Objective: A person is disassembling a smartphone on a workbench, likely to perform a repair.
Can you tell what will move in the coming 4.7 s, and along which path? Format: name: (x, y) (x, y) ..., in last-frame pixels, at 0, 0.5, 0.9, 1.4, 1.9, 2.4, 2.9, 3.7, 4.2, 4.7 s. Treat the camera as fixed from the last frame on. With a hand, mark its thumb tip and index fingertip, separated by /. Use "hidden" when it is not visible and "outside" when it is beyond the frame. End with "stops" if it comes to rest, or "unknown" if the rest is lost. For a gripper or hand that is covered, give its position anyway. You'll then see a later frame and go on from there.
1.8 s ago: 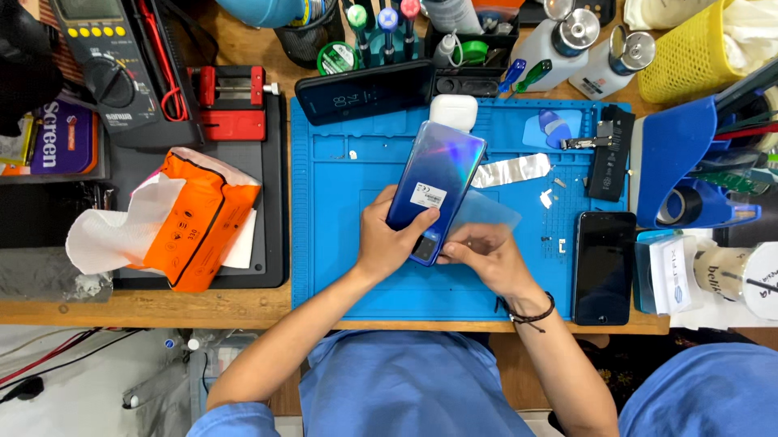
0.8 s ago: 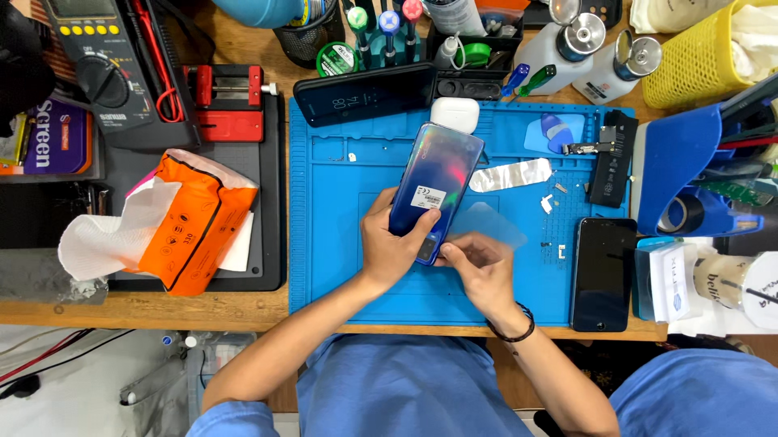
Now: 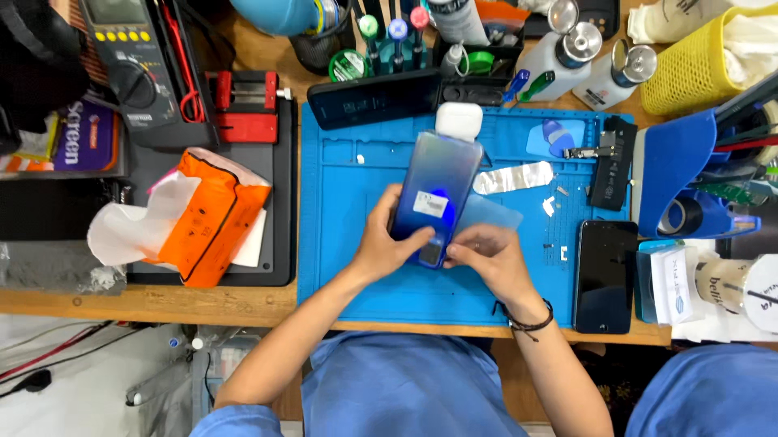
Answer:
blue smartphone: (436, 198) (431, 193) (414, 188) (419, 189) (423, 191) (423, 194) (425, 193) (409, 181) (406, 179) (412, 187)
clear plastic pry card: (485, 225) (488, 222) (490, 221) (486, 211) (486, 215) (486, 219) (481, 220) (482, 232) (476, 217) (468, 191)
left hand: (433, 227)/(423, 194) (440, 240)/(437, 213) (436, 231)/(426, 210) (434, 229)/(426, 208) (436, 231)/(429, 207) (433, 228)/(429, 204) (432, 230)/(429, 205) (426, 216)/(418, 196) (410, 215)/(414, 219) (405, 214)/(418, 221)
right hand: (444, 247)/(448, 246) (448, 239)/(449, 239) (447, 237)/(449, 237) (445, 236)/(444, 241) (447, 237)/(444, 242) (449, 238)/(443, 242) (442, 236)/(439, 240) (447, 250)/(445, 254) (467, 246)/(487, 230) (421, 266)/(453, 210)

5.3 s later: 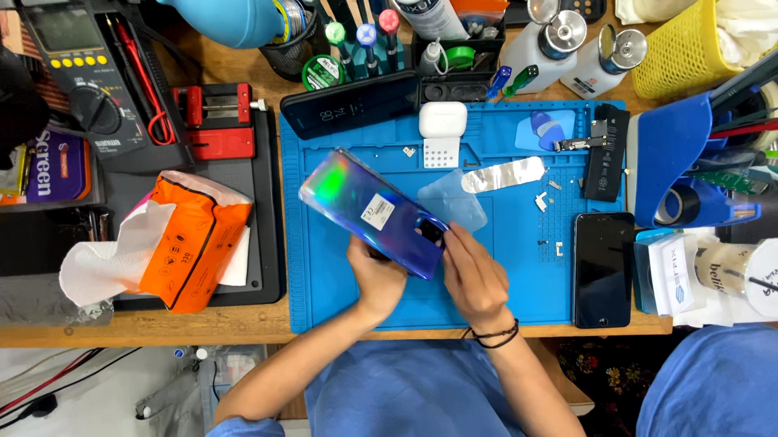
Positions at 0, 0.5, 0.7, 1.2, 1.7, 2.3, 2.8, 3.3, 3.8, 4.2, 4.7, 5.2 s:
blue smartphone: (374, 212) (374, 211) (376, 206) (387, 195) (395, 198) (411, 198) (411, 200) (385, 192) (375, 194) (377, 194) (380, 196) (385, 197)
clear plastic pry card: (452, 203) (452, 203) (452, 203) (452, 203) (452, 203) (452, 203) (452, 203) (452, 203) (443, 202) (467, 209) (459, 200) (453, 208)
left hand: (421, 237)/(391, 217) (426, 238)/(396, 223) (424, 235)/(399, 220) (418, 238)/(403, 230) (419, 232)/(413, 218) (419, 217)/(415, 193) (413, 216)/(413, 192) (394, 221)/(398, 218) (395, 204)/(388, 229) (388, 210)/(384, 196) (397, 213)/(385, 196) (411, 225)/(388, 192)
right hand: (446, 244)/(443, 232) (442, 236)/(431, 232) (434, 249)/(443, 234) (453, 221)/(457, 192) (432, 263)/(431, 224) (433, 258)/(437, 234) (429, 258)/(438, 244) (446, 233)/(448, 197) (440, 230)/(473, 178) (460, 221)/(461, 217) (437, 227)/(454, 216) (430, 240)/(439, 224)

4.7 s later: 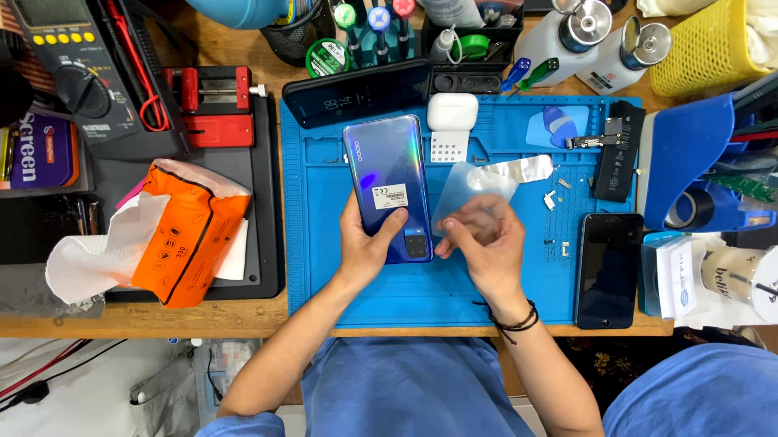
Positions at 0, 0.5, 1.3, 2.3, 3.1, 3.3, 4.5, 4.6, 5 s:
blue smartphone: (388, 189) (394, 191) (416, 189) (409, 184) (420, 191) stops
clear plastic pry card: (474, 198) (467, 205) (477, 209) (483, 215) (478, 213) stops
left hand: (405, 208)/(393, 190) (420, 221)/(397, 186) (431, 238)/(408, 176) (432, 233)/(410, 177) (435, 236)/(417, 185) stops
right hand: (446, 223)/(464, 212) (437, 236)/(447, 220) (445, 240)/(443, 239) (447, 235)/(442, 239) (441, 243)/(440, 243) stops

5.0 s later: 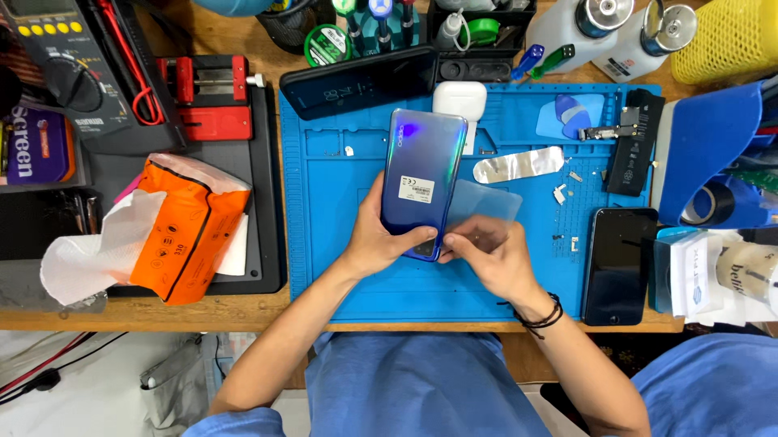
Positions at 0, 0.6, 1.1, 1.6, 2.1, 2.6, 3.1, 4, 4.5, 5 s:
blue smartphone: (423, 185) (403, 183) (378, 215) (362, 328) (368, 331) (385, 294) (390, 252) (419, 225) (427, 230) (427, 234)
clear plastic pry card: (481, 214) (520, 214) (521, 279) (615, 351) (628, 356) (558, 372) (529, 246) (548, 198) (525, 206) (528, 204)
left hand: (439, 232)/(421, 175) (427, 228)/(389, 162) (410, 248)/(341, 192) (410, 342)/(366, 318) (420, 344)/(378, 323) (428, 299)/(377, 272) (414, 256)/(404, 230) (411, 246)/(420, 217) (425, 252)/(441, 206) (401, 188)/(464, 216)
right hand: (445, 237)/(443, 242) (472, 236)/(472, 245) (467, 285)/(454, 282) (535, 361)/(518, 356) (540, 361)/(524, 352) (500, 326)/(496, 317) (482, 256)/(481, 259) (499, 200)/(501, 204) (487, 213)/(486, 220) (487, 217)/(489, 222)

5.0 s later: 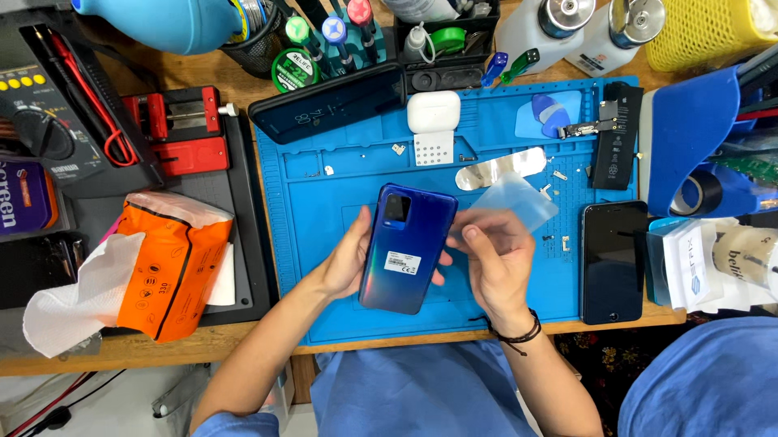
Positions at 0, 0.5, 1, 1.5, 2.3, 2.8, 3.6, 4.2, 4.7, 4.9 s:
blue smartphone: (407, 249) (409, 248) (405, 263) (401, 270) (402, 252) (403, 255) (402, 248) (402, 253) (397, 258) (397, 263)
clear plastic pry card: (508, 209) (510, 209) (511, 193) (481, 190) (500, 213) (503, 211) (493, 200) (489, 199) (501, 224) (509, 236)
left hand: (377, 205)/(444, 227) (386, 205)/(446, 223) (386, 217)/(444, 253) (420, 251)/(443, 257) (423, 257)/(413, 233) (421, 256)/(424, 221) (426, 254)/(429, 219) (435, 253)/(426, 239) (424, 262)/(422, 237) (426, 267)/(423, 244)
right hand: (468, 225)/(471, 230) (472, 222)/(472, 228) (464, 219)/(468, 219) (449, 210)/(451, 213) (455, 218)/(451, 215) (461, 216)/(453, 217) (457, 219)/(458, 218) (460, 220)/(461, 220) (444, 235)/(448, 234) (462, 249)/(458, 253)

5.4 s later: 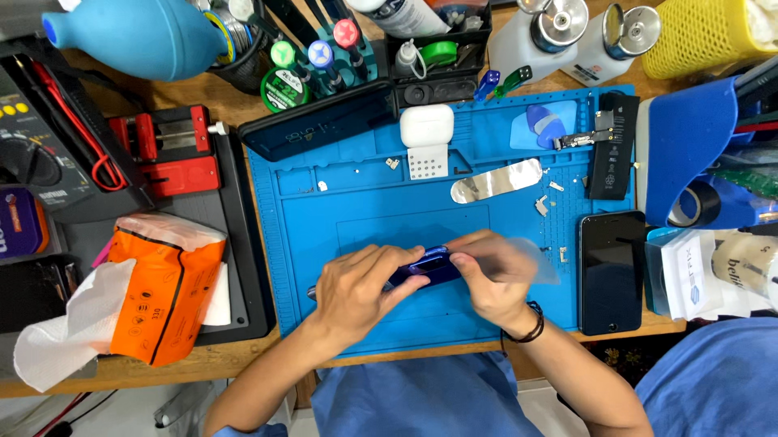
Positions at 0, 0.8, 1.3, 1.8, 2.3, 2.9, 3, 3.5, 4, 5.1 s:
blue smartphone: (396, 274) (389, 276) (390, 277) (392, 279) (391, 287) stops
clear plastic pry card: (504, 260) (507, 254) (508, 253) (506, 246) (506, 251) (497, 258) (492, 255) (468, 256) (484, 240) (454, 255)
left hand: (424, 276)/(420, 254) (426, 271)/(422, 257) (429, 272)/(424, 259) (435, 272)/(429, 257) (431, 286)/(420, 272) (433, 286)/(422, 272) (433, 285)/(422, 271) (435, 286)/(424, 268) (434, 286)/(425, 269) (437, 286)/(428, 275)
right hand: (453, 252)/(452, 253) (451, 246)/(453, 247) (448, 240)/(452, 247) (456, 247)/(456, 250) (462, 258)/(456, 262) (461, 256)/(456, 265) (460, 258)/(456, 266) (461, 258)/(453, 266) (460, 261)/(460, 269) (462, 263)/(444, 269)

